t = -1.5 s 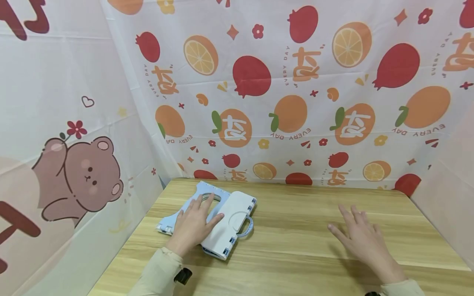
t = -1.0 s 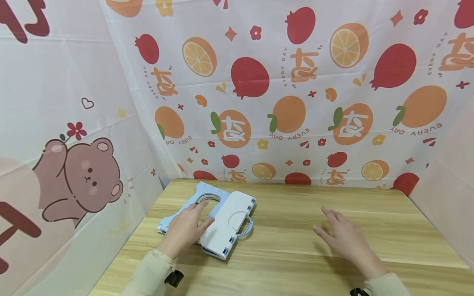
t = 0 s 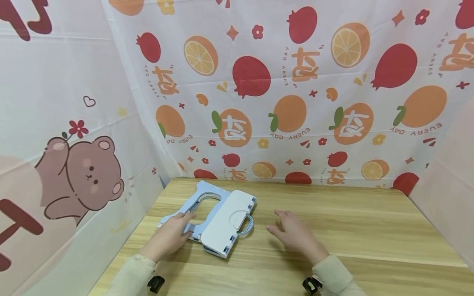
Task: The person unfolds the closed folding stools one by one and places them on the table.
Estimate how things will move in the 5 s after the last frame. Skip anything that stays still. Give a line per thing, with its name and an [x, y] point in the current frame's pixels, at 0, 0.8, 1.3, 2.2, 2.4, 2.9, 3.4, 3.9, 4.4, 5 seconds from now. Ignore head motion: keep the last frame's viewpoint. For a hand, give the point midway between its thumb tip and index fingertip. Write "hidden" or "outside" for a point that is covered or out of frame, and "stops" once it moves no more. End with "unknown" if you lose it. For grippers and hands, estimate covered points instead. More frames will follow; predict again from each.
blue and white folding stool: [215, 218] [215, 218] [219, 218] [237, 220] [243, 222] [260, 225] [274, 228] [287, 226] [294, 218] [293, 210]
left hand: [181, 226] [178, 231] [182, 232] [200, 235] [206, 235] [223, 237] [238, 241] [250, 241] [260, 239] [263, 237]
right hand: [258, 220] [237, 223] [238, 223] [257, 228] [263, 232] [282, 241] [298, 244] [314, 231] [319, 206] [307, 187]

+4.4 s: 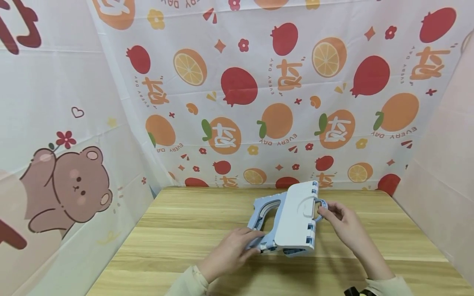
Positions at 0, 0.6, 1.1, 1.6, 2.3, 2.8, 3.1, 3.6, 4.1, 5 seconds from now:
blue and white folding stool: [284, 220] [282, 212] [281, 212] [279, 211] [277, 212] [276, 212] [275, 212] [274, 213] [277, 214] [279, 216]
left hand: [251, 244] [255, 241] [258, 240] [265, 241] [264, 239] [265, 241] [265, 242] [260, 244] [256, 246] [249, 248]
right hand: [308, 208] [295, 190] [286, 183] [281, 181] [271, 231] [266, 236] [266, 236] [269, 236] [277, 236] [288, 238]

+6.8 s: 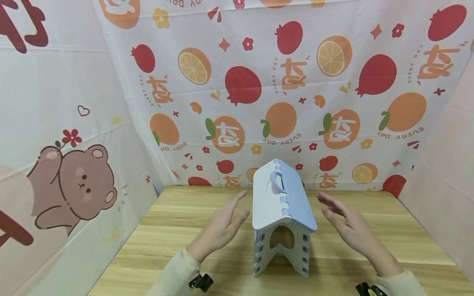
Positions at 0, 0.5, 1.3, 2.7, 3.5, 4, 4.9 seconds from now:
left hand: [235, 201] [248, 185] [255, 189] unknown
right hand: [308, 202] [292, 187] [282, 187] [281, 188] [281, 190] [281, 192] [278, 196]

